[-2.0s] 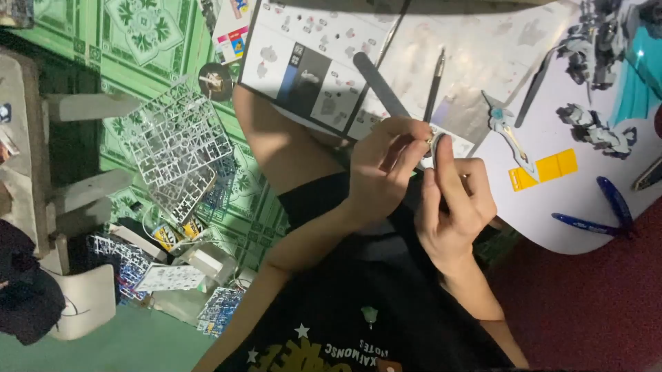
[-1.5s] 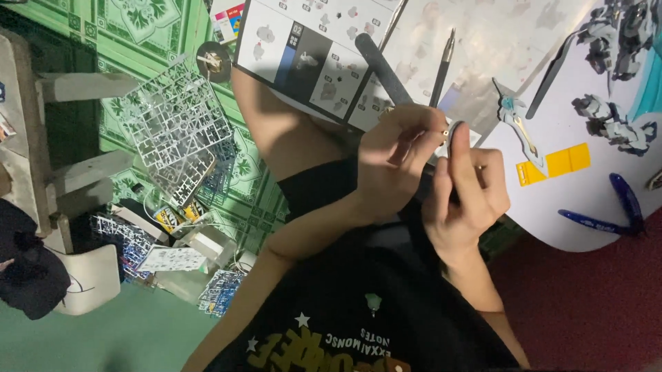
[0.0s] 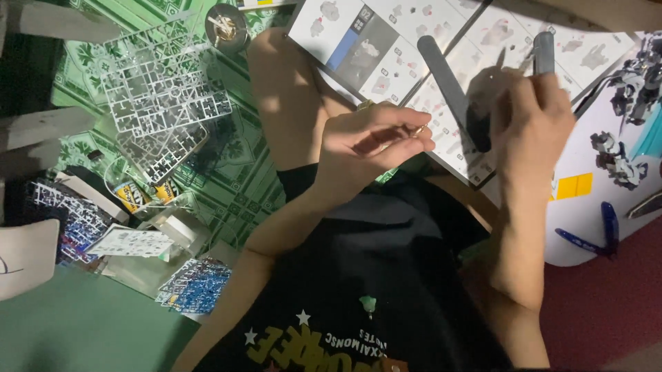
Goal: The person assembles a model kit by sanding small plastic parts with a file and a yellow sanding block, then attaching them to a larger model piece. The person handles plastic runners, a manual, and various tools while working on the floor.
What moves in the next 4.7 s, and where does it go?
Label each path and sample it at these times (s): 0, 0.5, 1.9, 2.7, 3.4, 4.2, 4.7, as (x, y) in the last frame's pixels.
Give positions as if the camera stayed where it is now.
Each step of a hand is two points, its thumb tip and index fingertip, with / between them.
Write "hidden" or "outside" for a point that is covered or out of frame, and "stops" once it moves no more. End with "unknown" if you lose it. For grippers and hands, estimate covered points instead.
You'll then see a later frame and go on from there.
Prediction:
small gold model part: (419, 131) hidden (521, 205) (521, 203) (524, 206) (524, 203) (522, 199)
thick gray sanding stick: (544, 81) (526, 100) stops
black hobby knife: (493, 83) (599, 252) (570, 255) (561, 250) (563, 256) (559, 250) (556, 252)
left hand: (422, 150)/(422, 121) (448, 173)/(452, 154) (496, 229)/(513, 202) (501, 230)/(512, 204) (499, 232)/(512, 210) (503, 231)/(512, 204) (503, 226)/(506, 202)
right hand: (506, 94)/(507, 88) (584, 215)/(594, 200) (536, 254)/(546, 227) (539, 244)/(538, 228) (538, 247)/(541, 230) (538, 237)/(535, 229) (526, 231)/(535, 227)

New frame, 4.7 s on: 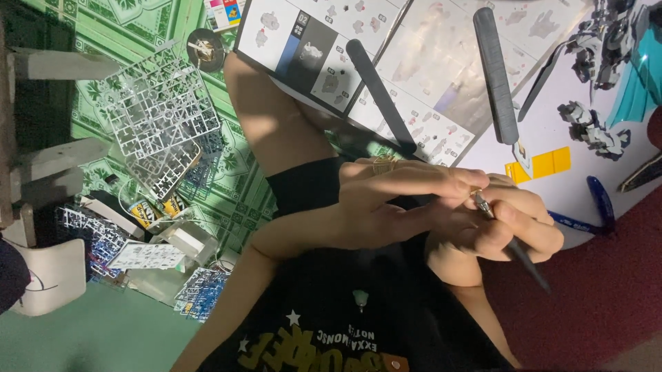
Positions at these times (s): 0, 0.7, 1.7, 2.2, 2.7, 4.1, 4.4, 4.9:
small gold model part: (475, 191) (473, 188) (473, 188) (473, 192) (463, 179) hidden hidden (490, 232)
black hobby knife: (513, 244) (513, 235) (509, 241) (515, 234) (518, 228) (449, 103) (456, 87) (594, 245)
left hand: (461, 221)/(457, 197) (461, 216)/(465, 188) (461, 215)/(466, 193) (461, 217)/(464, 188) (448, 188)/(452, 186) (410, 210)/(411, 196) (433, 217)/(431, 205) (468, 225)/(462, 227)
right hand: (496, 221)/(505, 216) (500, 210)/(501, 206) (491, 226)/(501, 210) (491, 213)/(499, 205) (478, 198)/(489, 179) (442, 69)/(448, 38) (469, 67)/(459, 47) (547, 199)/(561, 182)

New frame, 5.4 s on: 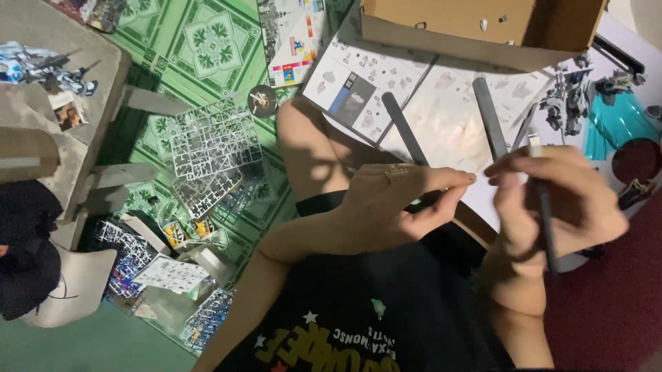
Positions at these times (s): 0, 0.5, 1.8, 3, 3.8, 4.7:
small gold model part: (473, 185) (480, 183) (492, 205) stops
black hobby knife: (543, 205) (550, 223) (535, 258) (530, 249) (520, 248) (520, 250)
left hand: (449, 177)/(462, 165) (462, 199)/(473, 174) (470, 228)/(474, 202) (472, 220)/(478, 204) stops
right hand: (500, 173)/(532, 160) (519, 202)/(545, 178) (495, 238)/(517, 218) (503, 236)/(511, 215) (497, 238)/(508, 221) (494, 237)/(504, 218)

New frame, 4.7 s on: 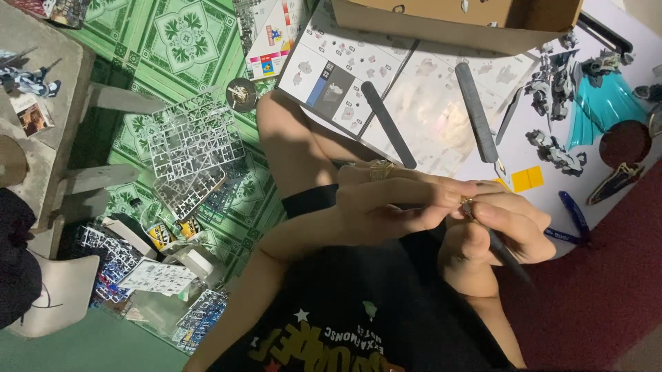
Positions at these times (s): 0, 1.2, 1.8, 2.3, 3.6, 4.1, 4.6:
small gold model part: (464, 199) (350, 158) (356, 188) (385, 209) (390, 259) (391, 255) hidden
black hobby knife: (496, 244) (426, 130) stops
thin dark sanding file: (388, 125) (389, 117) (378, 216) (391, 227) (402, 261) (405, 260) (402, 238)
left hand: (446, 213)/(450, 198) (348, 168)/(339, 162) (349, 196)/(348, 196) (376, 222)/(377, 217) (372, 273)/(388, 269) (386, 288)/(392, 263) (399, 213)/(396, 213)
right hand: (471, 231)/(481, 210) (391, 126)/(395, 105) (395, 219)/(402, 189) (398, 228)/(410, 204) (410, 253)/(422, 235) (412, 249)/(431, 225) (408, 234)/(422, 208)

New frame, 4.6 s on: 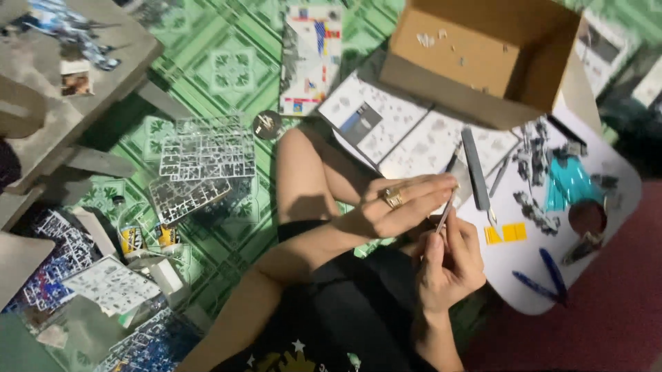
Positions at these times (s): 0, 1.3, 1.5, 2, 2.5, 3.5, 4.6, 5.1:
small gold model part: hidden hidden hidden (447, 166) (447, 167) (456, 192) hidden (445, 182)
thin dark sanding file: (443, 219) (439, 214) (435, 213) (426, 213) (442, 215) (478, 208) (461, 215) (445, 215)
left hand: (446, 195)/(449, 189) (447, 174)/(463, 168) (444, 172)/(454, 166) (437, 170)/(448, 166) (435, 173)/(441, 172) (449, 202)/(454, 191) (439, 198)/(439, 184) (437, 186)/(439, 177)
right hand: (436, 232)/(450, 210) (446, 206)/(462, 185) (440, 204)/(456, 181) (430, 205)/(445, 186) (438, 213)/(452, 191) (457, 204)/(477, 185) (450, 219)/(469, 193) (440, 221)/(452, 205)

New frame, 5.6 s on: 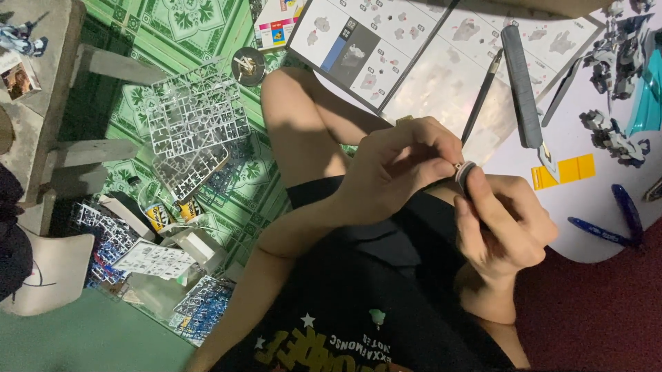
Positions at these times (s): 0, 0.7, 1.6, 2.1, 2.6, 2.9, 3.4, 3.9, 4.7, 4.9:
small gold model part: (458, 165) (456, 161) (455, 159) (454, 158) (448, 153) (452, 170) (460, 210) (470, 240) (459, 269) (456, 277)
thin dark sanding file: (465, 186) (466, 181) (464, 180) (458, 176) (453, 177) (504, 179) (500, 197) (501, 222) (506, 262) (470, 252)
left hand: (446, 171)/(450, 161) (446, 167)/(450, 155) (449, 160)/(444, 152) (443, 154)/(444, 149) (442, 152)/(442, 141) (453, 178)/(459, 175) (453, 214)/(462, 209) (454, 248)/(459, 244) (460, 273)/(469, 281) (440, 276)/(442, 276)
right hand: (459, 194)/(474, 172) (460, 185)/(476, 160) (452, 184)/(474, 158) (450, 181)/(468, 150) (448, 176)/(458, 149) (492, 183)/(532, 121) (476, 213)/(487, 172) (475, 236)/(513, 133) (494, 277)/(525, 227) (463, 269)/(478, 221)

